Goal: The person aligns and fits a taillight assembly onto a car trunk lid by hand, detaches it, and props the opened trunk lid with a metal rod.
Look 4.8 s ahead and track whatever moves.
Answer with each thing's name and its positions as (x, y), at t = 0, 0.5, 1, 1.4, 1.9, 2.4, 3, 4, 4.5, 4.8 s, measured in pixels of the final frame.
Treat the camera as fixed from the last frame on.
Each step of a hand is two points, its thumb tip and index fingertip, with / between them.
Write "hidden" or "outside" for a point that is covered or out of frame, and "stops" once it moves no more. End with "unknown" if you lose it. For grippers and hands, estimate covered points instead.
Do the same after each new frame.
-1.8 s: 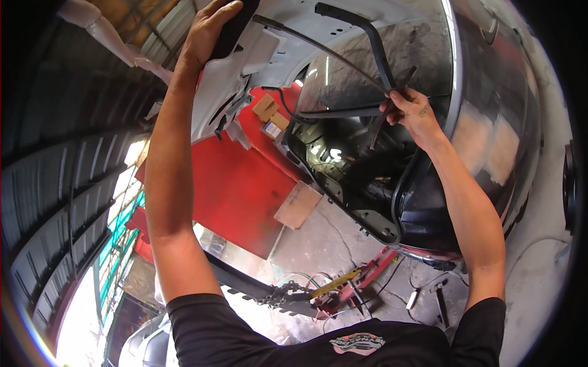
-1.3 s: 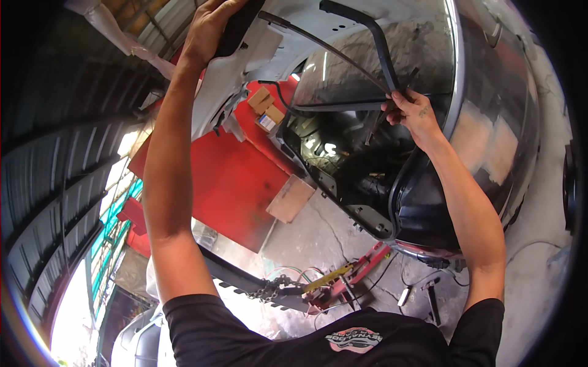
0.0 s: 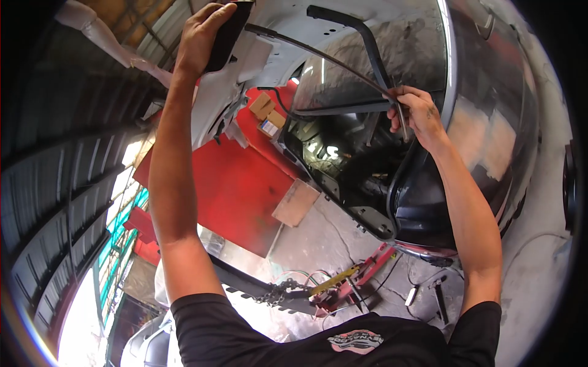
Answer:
long metal T-handle wrench: (335, 61) (335, 56) (335, 46) (328, 42) (326, 41) (329, 50) (311, 65) stops
white trunk lid: (255, 62) (253, 56) (255, 48) (252, 44) (251, 45) (250, 44) (242, 49) (241, 47) (243, 51) (241, 55)
red and black taillight assembly: (229, 37) (227, 26) (226, 14) (225, 8) (224, 10) (225, 8) (220, 12) (221, 10) (219, 14) (216, 17)
left hand: (229, 5)/(237, 8) outside outside outside outside outside outside outside outside outside
right hand: (398, 95)/(388, 92) (390, 102)/(390, 79) (391, 90)/(390, 79) (374, 90)/(376, 76) (374, 78)/(371, 81) (378, 89)/(373, 92) (370, 99)/(366, 100) (367, 103)/(366, 93) (367, 98)/(378, 85) (365, 116)/(357, 101)

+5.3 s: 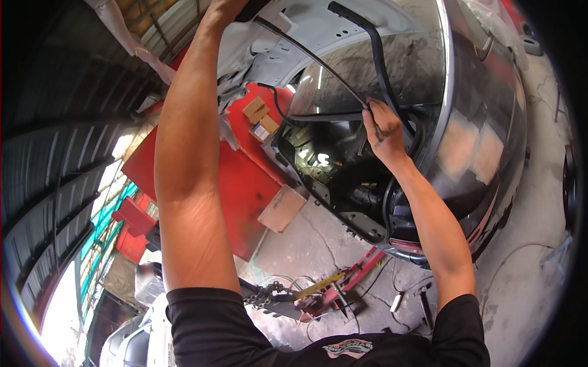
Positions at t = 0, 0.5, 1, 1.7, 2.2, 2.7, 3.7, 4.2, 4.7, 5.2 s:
long metal T-handle wrench: (322, 63) (320, 62) (321, 61) (338, 108) (422, 77) hidden hidden hidden hidden hidden
white trunk lid: (262, 51) (260, 52) (261, 53) (265, 57) (241, 149) (304, 207) (334, 231) (347, 232) (354, 236) (354, 225)
red and black taillight assembly: (250, 9) (249, 12) (246, 17) (261, 24) (267, 139) (335, 230) (349, 238) (362, 240) (371, 242) (372, 240)
left hand: outside outside outside outside/(271, 4) (280, 109)/(266, 95) (354, 229)/(341, 214) (361, 229)/(348, 217) (345, 197)/(342, 188) (349, 200)/(343, 190) (348, 201)/(341, 191)
right hand: (365, 109)/(368, 98) (363, 96)/(359, 105) (366, 96)/(359, 107) (374, 163)/(364, 158) (427, 103)/(425, 60) (332, 140)/(320, 137) (353, 181)/(337, 178) (353, 182)/(336, 180) (352, 189)/(341, 185) (353, 190)/(345, 188)

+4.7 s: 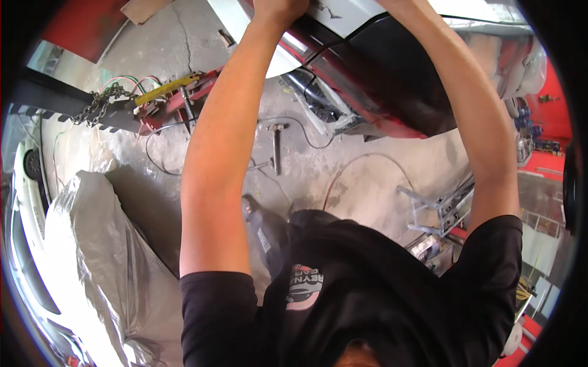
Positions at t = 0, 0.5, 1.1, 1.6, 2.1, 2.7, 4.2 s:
white trunk lid: (271, 14) outside hidden hidden hidden (282, 21) (274, 15)

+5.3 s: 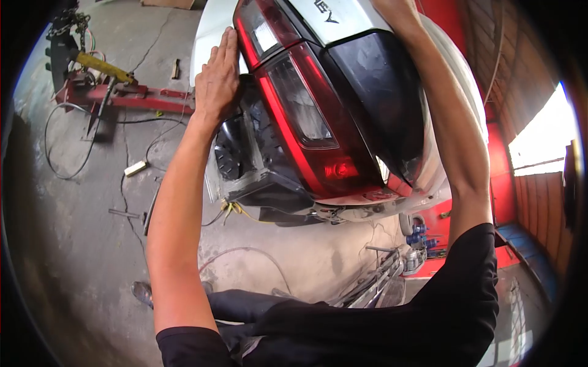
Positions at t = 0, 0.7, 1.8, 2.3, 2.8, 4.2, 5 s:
long metal T-handle wrench: hidden hidden hidden hidden (536, 101) (409, 59) (509, 34)
white trunk lid: (271, 14) (275, 1) outside hidden hidden hidden hidden
red and black taillight assembly: (265, 32) (265, 32) outside hidden hidden hidden hidden
left hand: (229, 64)/(232, 27) (234, 63)/(231, 27) outside unknown

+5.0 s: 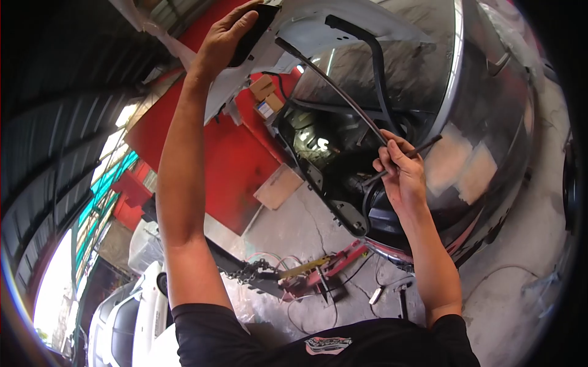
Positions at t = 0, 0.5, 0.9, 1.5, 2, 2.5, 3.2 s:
long metal T-handle wrench: (342, 93) (332, 62) (335, 52) (340, 23) (336, 17) (326, 26) (320, 26)
white trunk lid: (280, 46) (266, 43) (263, 46) (270, 15) (281, 3) (276, 8) (274, 10)
red and black taillight assembly: (253, 33) (256, 11) (256, 4) outside outside outside outside
left hand: (254, 13)/(263, 4) outside outside outside outside stops
right hand: (393, 139)/(382, 131) (378, 106)/(367, 97) (381, 97)/(369, 89) (377, 61)/(358, 68) (362, 59)/(362, 55) (364, 67)/(351, 73) (360, 65)/(347, 73)

